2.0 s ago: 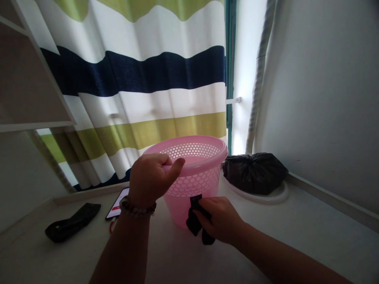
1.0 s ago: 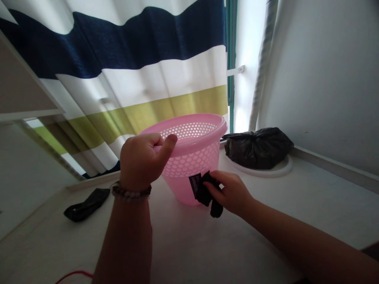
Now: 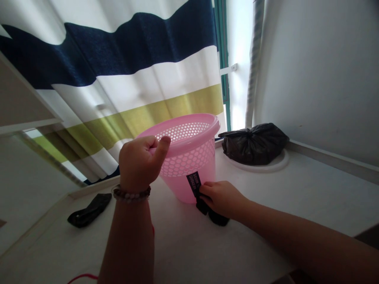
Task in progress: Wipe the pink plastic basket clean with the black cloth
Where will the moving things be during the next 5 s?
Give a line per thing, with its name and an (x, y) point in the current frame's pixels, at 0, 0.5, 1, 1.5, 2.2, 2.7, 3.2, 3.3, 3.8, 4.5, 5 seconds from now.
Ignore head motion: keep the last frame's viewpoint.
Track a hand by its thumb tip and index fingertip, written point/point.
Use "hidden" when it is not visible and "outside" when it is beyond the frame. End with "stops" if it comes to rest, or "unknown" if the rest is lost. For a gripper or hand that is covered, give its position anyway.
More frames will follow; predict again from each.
black cloth: (210, 211) (211, 193) (210, 189) (219, 203) (221, 219) (226, 176) (206, 197) (209, 197) (223, 179) (220, 180) (205, 204)
left hand: (167, 140)/(154, 158) (166, 139)/(153, 158) (168, 138)/(156, 157) (169, 138)/(156, 157) (172, 136)/(161, 156) (176, 137)/(166, 155) (194, 147)/(183, 143) (195, 148)/(181, 144) (194, 150)/(176, 153) (189, 150)/(171, 156) (188, 150)/(167, 157)
right hand: (205, 196)/(205, 195) (212, 179)/(210, 179) (208, 185)/(207, 183) (214, 186)/(212, 187) (205, 200)/(203, 199) (226, 161)/(227, 159) (205, 201)/(202, 199) (207, 199)/(205, 198) (221, 166)/(227, 161) (221, 171)/(222, 161) (208, 198)/(208, 197)

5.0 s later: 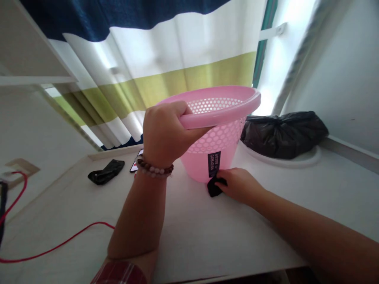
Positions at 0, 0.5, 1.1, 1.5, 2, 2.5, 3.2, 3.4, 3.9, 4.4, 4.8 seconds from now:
black cloth: (216, 186) (238, 160) (228, 179) (227, 172) (226, 169) (221, 183) (228, 168) (227, 170) (226, 174) (226, 174) (230, 172)
right hand: (219, 182)/(219, 181) (243, 155)/(241, 151) (229, 166)/(227, 166) (230, 165)/(228, 153) (232, 165)/(230, 147) (224, 174)/(215, 169) (234, 163)/(230, 147) (234, 164)/(228, 155) (232, 169)/(225, 147) (232, 169)/(226, 149) (236, 162)/(233, 159)

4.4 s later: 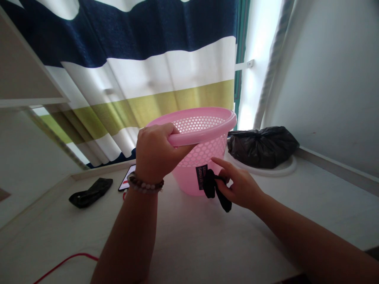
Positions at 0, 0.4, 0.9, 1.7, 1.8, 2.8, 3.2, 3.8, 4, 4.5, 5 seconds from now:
black cloth: (214, 187) (219, 185) (212, 202) (216, 187) (211, 201) (221, 194) (229, 215) (229, 172) (227, 172) (215, 181) (213, 183)
right hand: (220, 182)/(213, 163) (223, 175)/(220, 172) (212, 191)/(210, 190) (220, 178)/(218, 175) (212, 189)/(211, 186) (216, 181)/(212, 175) (213, 193)/(211, 193) (234, 160)/(234, 158) (231, 163)/(231, 161) (224, 171)/(220, 162) (221, 175)/(218, 162)

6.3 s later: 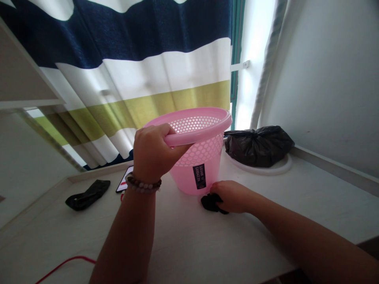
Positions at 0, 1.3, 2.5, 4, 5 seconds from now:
black cloth: (212, 203) (202, 201) (209, 204) (216, 216) (213, 213)
right hand: (219, 203)/(214, 199) (213, 199)/(208, 197) (214, 199)/(210, 193) (211, 205)/(199, 189) (210, 201)/(206, 191)

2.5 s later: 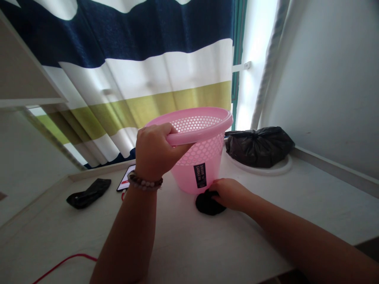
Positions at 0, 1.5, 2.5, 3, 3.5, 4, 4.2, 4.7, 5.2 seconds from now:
black cloth: (209, 204) (216, 216) (213, 212) (215, 212) (215, 214) (215, 215) (215, 214) (225, 165) (210, 180)
right hand: (214, 198)/(210, 193) (211, 204)/(199, 188) (211, 201)/(206, 191) (211, 200)/(203, 191) (210, 201)/(200, 187) (210, 202)/(200, 188) (211, 202)/(200, 188) (231, 158)/(237, 156) (218, 183)/(218, 179)

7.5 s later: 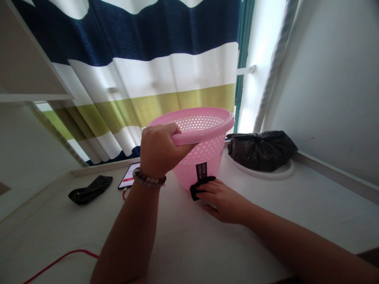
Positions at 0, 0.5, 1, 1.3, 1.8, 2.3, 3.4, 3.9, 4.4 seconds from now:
black cloth: (200, 187) (215, 165) (221, 171) (221, 171) (220, 175) (220, 167) (212, 169) (203, 174) (213, 168)
right hand: (206, 207)/(196, 197) (216, 182)/(210, 179) (224, 173)/(225, 169) (222, 171)/(230, 163) (220, 172)/(225, 170) (222, 170)/(224, 160) (217, 181)/(218, 162) (215, 183)/(211, 169) (222, 175)/(220, 161)

